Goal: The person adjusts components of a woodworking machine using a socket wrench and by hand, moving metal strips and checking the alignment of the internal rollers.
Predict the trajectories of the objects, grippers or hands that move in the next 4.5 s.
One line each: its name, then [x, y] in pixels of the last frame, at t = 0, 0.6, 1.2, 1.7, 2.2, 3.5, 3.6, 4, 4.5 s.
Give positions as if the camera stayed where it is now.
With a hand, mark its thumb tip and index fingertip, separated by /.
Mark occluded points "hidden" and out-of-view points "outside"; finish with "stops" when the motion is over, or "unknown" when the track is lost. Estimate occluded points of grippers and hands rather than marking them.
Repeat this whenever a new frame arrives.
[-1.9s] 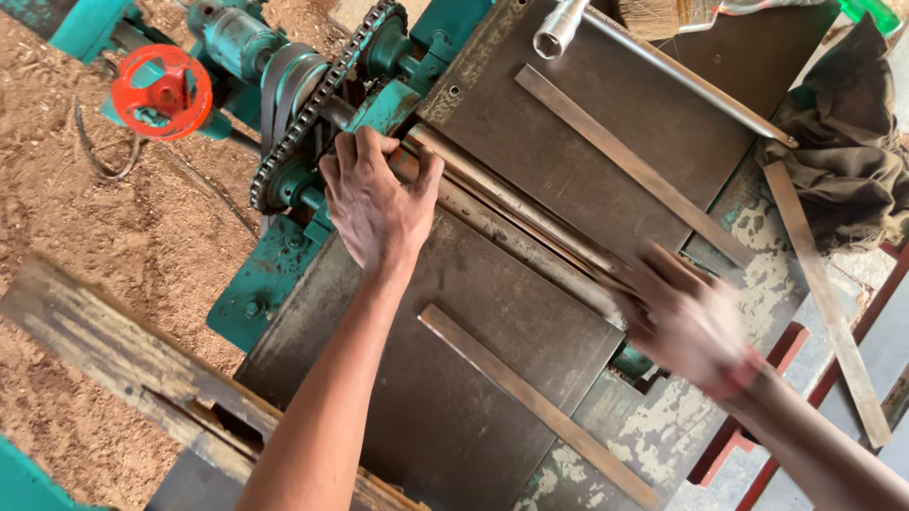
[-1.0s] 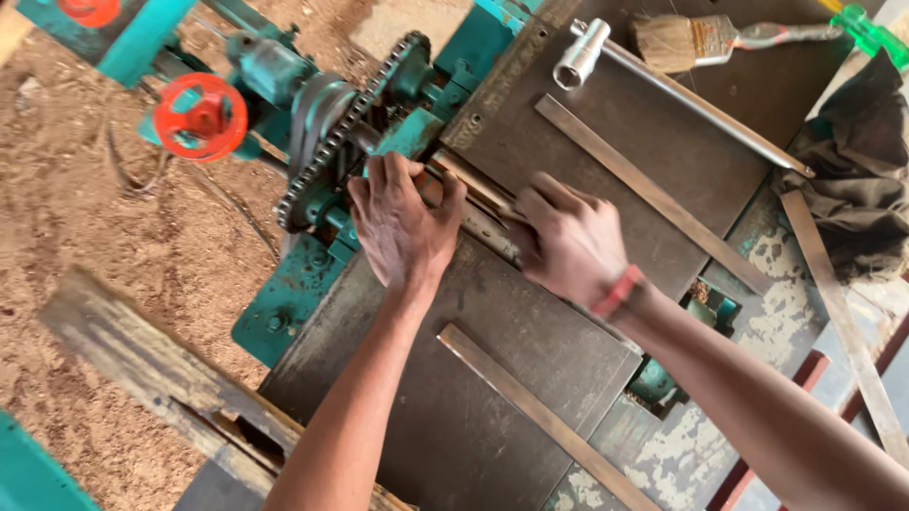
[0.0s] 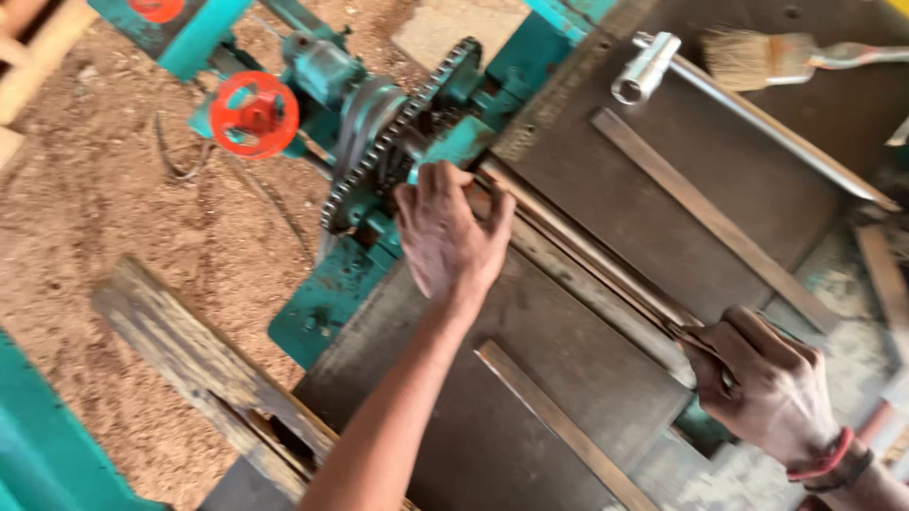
curled piece of sandpaper: [710, 362] [710, 345] [692, 335] [618, 276] [517, 193] [587, 265] [670, 324] [512, 193] [498, 193]
steel cutter roller: [589, 277] [586, 269] [583, 266] [563, 241] [598, 296] [554, 243] [577, 268] [604, 300] [597, 298]
left hand: [505, 196]/[462, 183] [466, 182]/[462, 191] [472, 188]/[471, 193] [471, 183]/[470, 185] [472, 186]/[470, 188] stops
right hand: [680, 332]/[679, 323] [678, 322]/[673, 297] [659, 322]/[661, 298] [611, 273]/[605, 240] [531, 208]/[518, 174] [591, 262]/[584, 219] [641, 303]/[635, 266] [514, 204]/[515, 180] [497, 201]/[507, 178]

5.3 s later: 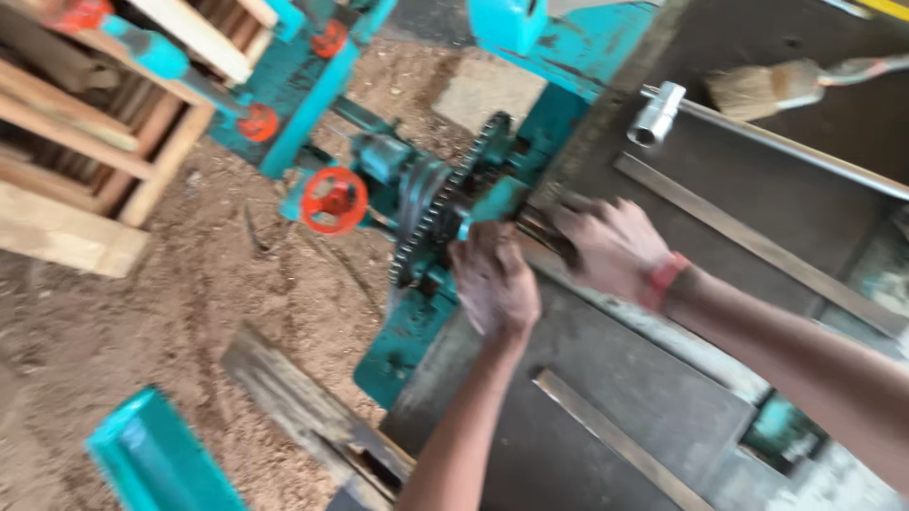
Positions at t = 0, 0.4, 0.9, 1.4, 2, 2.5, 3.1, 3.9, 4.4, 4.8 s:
curled piece of sandpaper: [554, 238] [744, 362] [620, 276] outside [822, 412] [724, 364] [862, 414] [802, 397] [720, 340] [674, 313]
steel cutter roller: [646, 324] [625, 300] [626, 299] [635, 311] [633, 314] [618, 301] [632, 316] [639, 317] [629, 306] [618, 295]
left hand: [509, 232]/[507, 226] [505, 235]/[503, 233] [508, 234]/[512, 231] [527, 232]/[499, 240] [530, 241]/[500, 241] [536, 240]/[504, 237] stops
right hand: [557, 250]/[559, 226] [737, 359]/[732, 338] [621, 272]/[614, 253] [904, 418]/[869, 405] [790, 392]/[790, 383] [723, 351]/[723, 351] [825, 406]/[832, 392] [776, 372]/[789, 379] [707, 314]/[709, 315] [683, 313]/[682, 305]

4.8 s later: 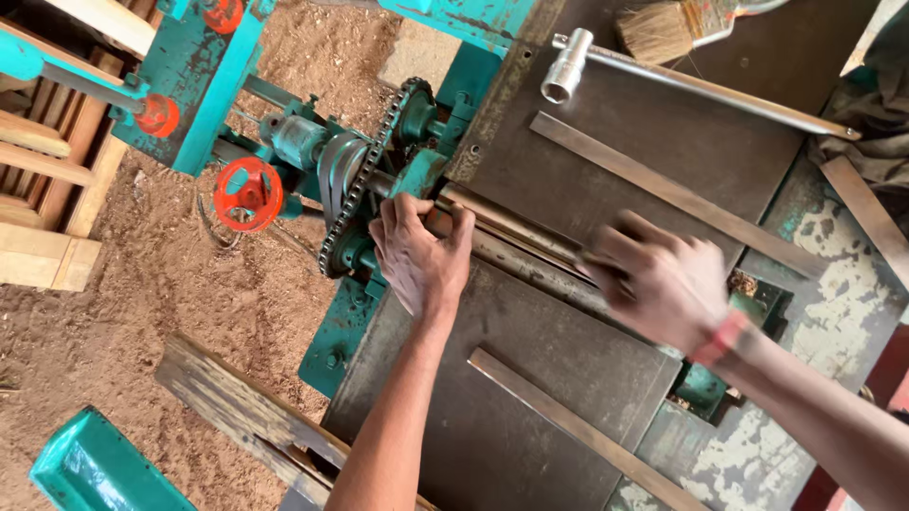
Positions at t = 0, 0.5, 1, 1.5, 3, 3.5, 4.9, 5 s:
curled piece of sandpaper: [606, 274] [504, 224] [608, 261] [661, 290] [485, 214] [474, 208] [742, 353] [804, 376]
steel cutter roller: [547, 263] [557, 281] [543, 257] [546, 268] [567, 291] [555, 284] [573, 279] [579, 277]
left hand: [464, 212]/[427, 212] [469, 214]/[434, 217] [454, 200]/[428, 211] [432, 188]/[438, 216] [417, 188]/[437, 205] [412, 189]/[433, 208] [414, 193]/[423, 214] [444, 194]/[425, 219]
right hand: [615, 273]/[614, 265] [501, 221]/[501, 206] [601, 258]/[604, 247] [612, 275]/[619, 259] [465, 216]/[471, 197] [456, 211]/[463, 197] [706, 343]/[718, 337] [762, 355]/[776, 348]

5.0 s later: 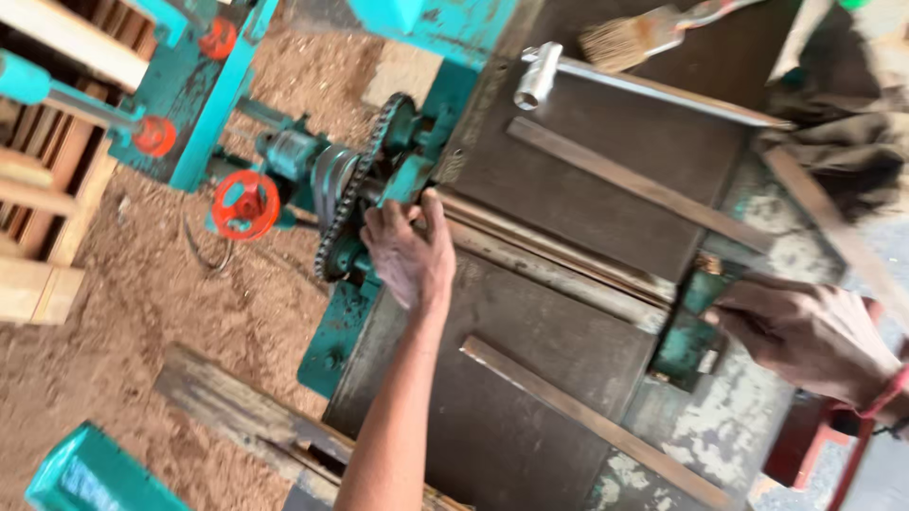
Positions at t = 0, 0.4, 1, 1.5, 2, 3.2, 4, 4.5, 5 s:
paint brush: [653, 30] [653, 30] [653, 30] [681, 17] [440, 130] [531, 204] [732, 270] [441, 163] [680, 255]
curled piece of sandpaper: [753, 334] [847, 379] [804, 348] stops
steel cutter roller: [554, 260] [547, 254] [560, 240] [560, 248] [560, 249] [547, 243] stops
left hand: [431, 192]/[415, 217] [443, 194]/[408, 203] [443, 186]/[423, 199] [437, 196]/[422, 208] [397, 184]/[426, 200] [388, 184]/[411, 193] [398, 181]/[426, 189] stops
right hand: [712, 313]/[724, 307] [805, 353]/[809, 344] [729, 99]/[727, 80] outside [429, 126]/[406, 104] [533, 199]/[518, 201] [734, 272]/[718, 273] [428, 160]/[401, 165] [698, 248]/[677, 249]

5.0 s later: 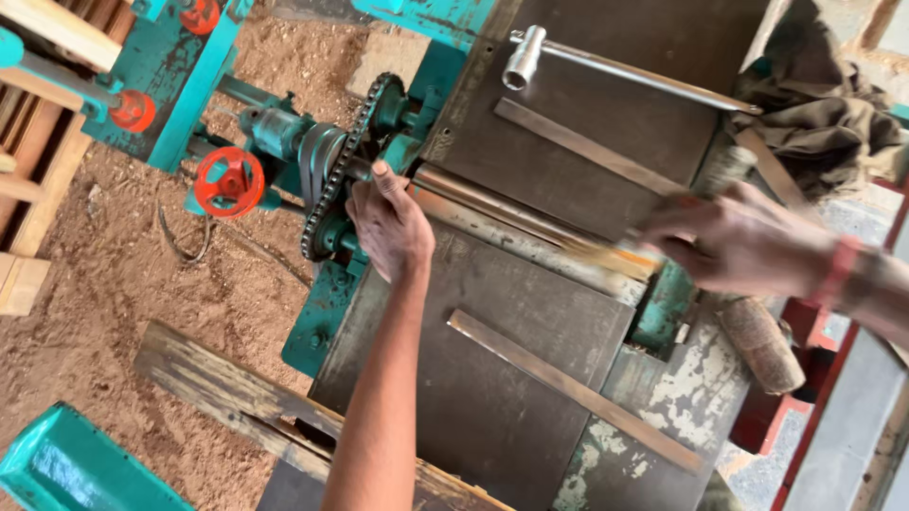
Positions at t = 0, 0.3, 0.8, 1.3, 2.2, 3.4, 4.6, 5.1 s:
paint brush: [646, 248] [676, 248] [380, 131] [672, 252] [544, 186] outside [650, 240] [784, 322]
left hand: [378, 166]/[405, 183] [370, 165]/[401, 187] [372, 169]/[362, 170] [366, 165]/[368, 171] [362, 159]/[370, 171] [646, 311]/[678, 270] [650, 235]/[623, 238] [769, 314]/[741, 295]
right hand: [663, 241]/[644, 243] [673, 247]/[650, 251] [407, 135]/[366, 150] [692, 255]/[670, 268] [563, 183]/[531, 182] [907, 238]/[895, 211] [716, 299]/[696, 258] [762, 274]/[751, 208]

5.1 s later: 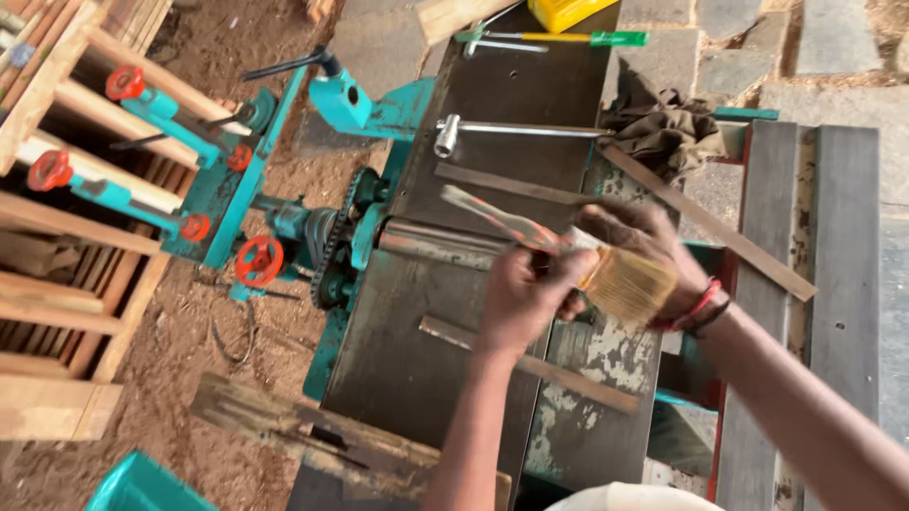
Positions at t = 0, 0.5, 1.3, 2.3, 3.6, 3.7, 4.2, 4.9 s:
paint brush: [575, 255] [643, 222] [618, 226] [613, 263] [346, 228] [355, 167] [368, 146] [321, 252]
steel cutter roller: [443, 244] [443, 244] [486, 265] [459, 263] [422, 264] [422, 264] [422, 264] hidden
left hand: [583, 260]/[578, 258] [597, 264]/[583, 236] [426, 231]/[392, 220] [414, 233]/[380, 229] [279, 284]/[302, 264] [281, 279]/[302, 263] [277, 271]/[296, 259] [204, 325]/[238, 289]
right hand: [589, 242]/[576, 204] [621, 213]/[610, 220] [599, 219]/[598, 228] [604, 264]/[605, 263] [342, 232]/[345, 224] [342, 186]/[350, 177] [362, 162]/[370, 152] [307, 284]/[324, 275]

